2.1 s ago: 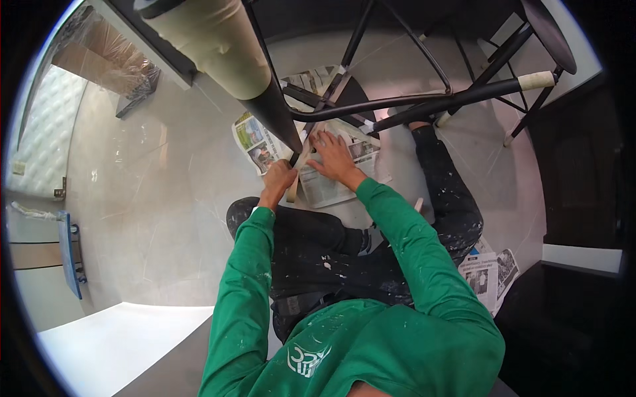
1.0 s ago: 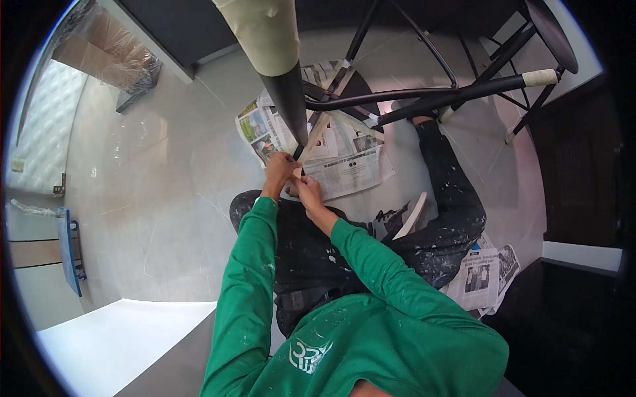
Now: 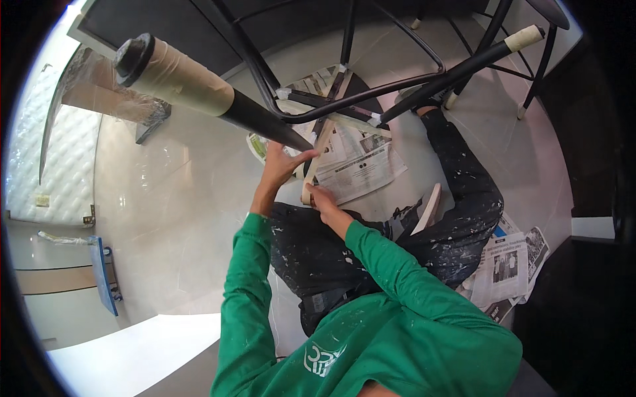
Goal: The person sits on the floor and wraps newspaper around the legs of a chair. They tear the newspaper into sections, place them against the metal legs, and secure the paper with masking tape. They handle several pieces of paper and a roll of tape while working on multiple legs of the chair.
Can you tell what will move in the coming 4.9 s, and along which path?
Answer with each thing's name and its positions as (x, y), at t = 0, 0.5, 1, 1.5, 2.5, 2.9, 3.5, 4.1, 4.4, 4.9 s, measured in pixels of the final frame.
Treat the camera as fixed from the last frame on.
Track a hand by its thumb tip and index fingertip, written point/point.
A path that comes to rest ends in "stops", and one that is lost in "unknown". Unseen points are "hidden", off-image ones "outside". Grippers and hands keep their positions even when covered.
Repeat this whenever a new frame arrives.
black metal bar stool: (328, 105) (336, 101) (357, 96) (357, 97) (355, 95) (349, 97) stops
roll of masking tape: (307, 195) (333, 193) (348, 193) (335, 193) (330, 195) (332, 193) (332, 199) (332, 204) (330, 205) (336, 202)
left hand: (309, 143)/(300, 138) (334, 117)/(331, 133) (362, 105)/(355, 116) (363, 104)/(357, 113) (366, 126)/(352, 122) (322, 185)/(315, 188) (331, 182)/(328, 182) stops
right hand: (307, 184)/(304, 190) (326, 184)/(324, 192) (337, 185)/(336, 186) (329, 182)/(327, 183) (331, 182)/(330, 186) (328, 184)/(327, 188) (331, 183)/(329, 190) (329, 189)/(331, 195) (332, 186)/(335, 192) (329, 199)/(332, 199)

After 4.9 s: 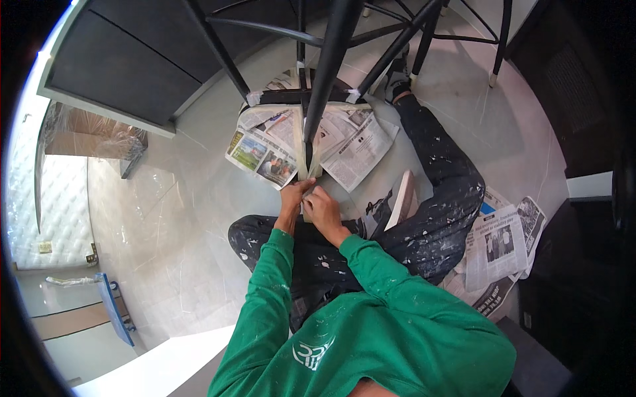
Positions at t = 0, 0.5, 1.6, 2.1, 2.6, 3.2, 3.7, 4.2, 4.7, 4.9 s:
black metal bar stool: (304, 96) (304, 96) (304, 96) (304, 96) (301, 97) (299, 98) (296, 104) (290, 103) (298, 103) (290, 99)
roll of masking tape: (307, 207) (344, 201) (334, 200) stops
left hand: (314, 180)/(307, 178) (310, 181)/(304, 176) (311, 179)/(300, 165) (302, 184)/(302, 176) (290, 191)/(287, 186) (277, 188)/(276, 182) (269, 187)/(252, 184) (270, 149)/(254, 140) (242, 135)/(238, 136) (223, 122)/(217, 126)
right hand: (307, 199)/(310, 198) (324, 207)/(324, 204) (322, 177)/(319, 152) (316, 206)/(309, 191) (380, 45)/(402, 36) (394, 48)/(397, 45) (389, 59)/(399, 52) (387, 74)/(391, 64) (360, 140)/(366, 128) (338, 159)/(341, 142)

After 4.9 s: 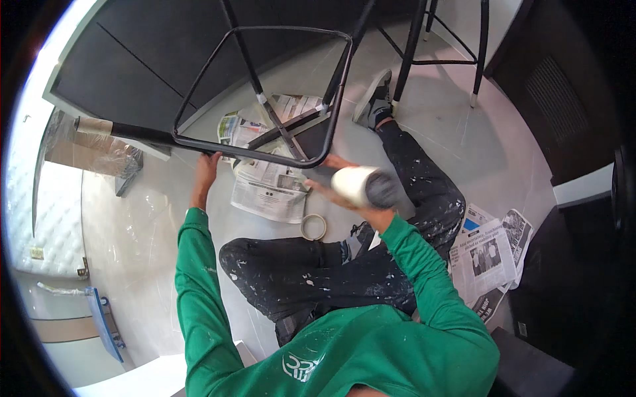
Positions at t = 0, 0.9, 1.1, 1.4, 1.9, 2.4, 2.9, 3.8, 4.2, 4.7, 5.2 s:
newspaper sheet with group photo: (484, 260) (484, 260) (484, 260) (484, 260) (493, 274) (499, 239) (335, 226) (318, 268) (326, 272) (316, 268) (311, 252)
left hand: (222, 150)/(217, 153) (273, 193)/(259, 185) (265, 188)/(257, 184) (237, 203)/(232, 198) (254, 211)/(250, 204) (304, 222)/(313, 219) (258, 226)/(292, 216) (281, 251)/(288, 248) (285, 259)/(289, 253) (266, 248)/(275, 249) (261, 254)/(260, 248)
right hand: (318, 181)/(321, 165) (305, 259)/(292, 216) (357, 239)/(358, 201) (458, 210)/(472, 195) (493, 293)/(497, 304) (520, 235)/(516, 221) (393, 254)/(404, 233) (408, 217)/(395, 220) (358, 240)/(369, 221) (351, 220)/(353, 205) (360, 216)/(363, 211)

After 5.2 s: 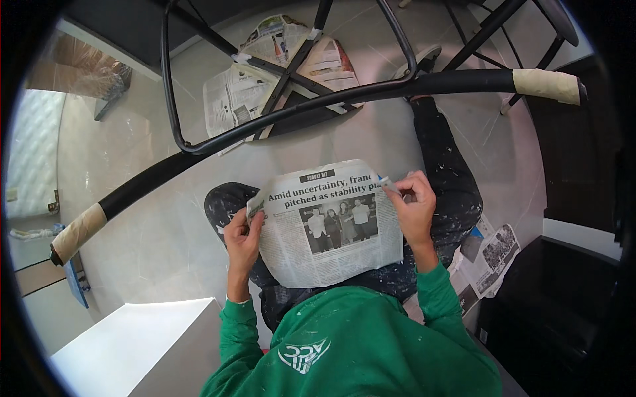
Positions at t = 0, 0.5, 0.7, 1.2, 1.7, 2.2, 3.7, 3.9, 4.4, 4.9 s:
newspaper sheet with group photo: (328, 224) (324, 239) (336, 233) (335, 231) (336, 224) (338, 198) (304, 156) (305, 137) (303, 147) (305, 147)
left hand: (262, 217)/(260, 208) (310, 192)/(322, 173) (318, 180)/(332, 176) (326, 175)/(343, 174) (330, 169)/(343, 167) (334, 152)/(329, 146) (302, 126)/(295, 118) (282, 131)/(266, 130) (269, 153)/(259, 154) (310, 117)/(304, 104)
right hand: (387, 193)/(395, 189) (369, 210)/(369, 207) (376, 206)/(374, 204) (386, 188)/(388, 167) (383, 211)/(381, 208) (363, 171)/(361, 169) (323, 130)/(318, 114) (339, 115)/(331, 106) (339, 103)/(339, 96) (334, 108)/(330, 103)

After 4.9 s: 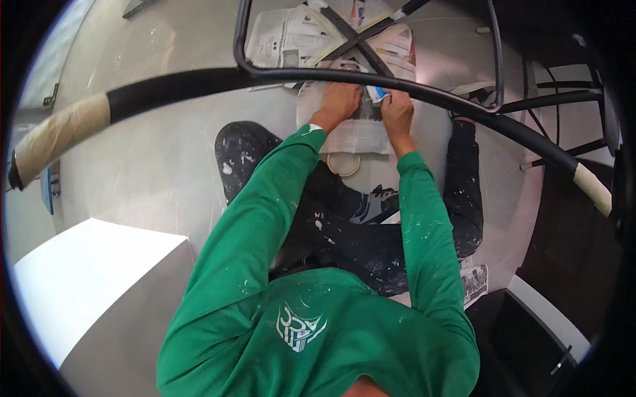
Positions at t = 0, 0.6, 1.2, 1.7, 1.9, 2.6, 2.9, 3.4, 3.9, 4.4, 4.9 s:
roll of masking tape: (344, 164) (344, 164) (344, 164) (344, 164) (344, 164) (344, 164) (344, 164) (344, 164) (344, 164) (345, 161) (382, 161)
newspaper sheet with group photo: (348, 117) (355, 119) (346, 117) (352, 120) (351, 121) (350, 122) (346, 120) (344, 119) (348, 119) (359, 118) (359, 123)
left hand: (360, 91)/(360, 75) (360, 67)/(353, 70) (351, 64)/(345, 60) (353, 74)/(356, 65) (352, 80)/(360, 64) (348, 77)/(357, 63) (347, 80)/(356, 68) (362, 90)/(366, 74) (364, 96)/(364, 71) stops
right hand: (389, 93)/(387, 87) (385, 107)/(381, 98) (377, 107)/(375, 101) (375, 104)/(373, 98) (375, 105)/(373, 98) (372, 102)/(371, 97) (370, 105)/(369, 97) (364, 105)/(371, 88) (360, 138)/(371, 120) (344, 180)/(345, 175) (387, 177)/(384, 172)

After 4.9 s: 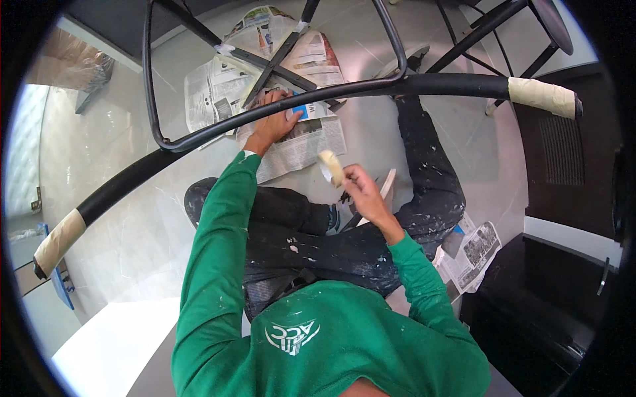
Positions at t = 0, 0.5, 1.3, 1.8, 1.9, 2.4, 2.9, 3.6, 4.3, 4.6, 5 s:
roll of masking tape: (331, 169) (342, 141) (322, 113) (314, 108) (313, 105) (327, 104) (322, 105) stops
left hand: (299, 113)/(289, 94) (295, 113)/(291, 103) (293, 106)/(292, 94) (297, 94)/(299, 93) (295, 88)/(294, 90) (261, 64)/(259, 68) (278, 76)/(261, 71) (281, 86)/(270, 78) (287, 87)/(270, 78) stops
right hand: (341, 181)/(338, 177) (351, 155)/(345, 150) (322, 119)/(320, 104) (316, 115)/(315, 100) (314, 112)/(315, 95) (329, 112)/(332, 93) (324, 113)/(319, 100) (317, 115)/(314, 112) (318, 110)/(315, 101) stops

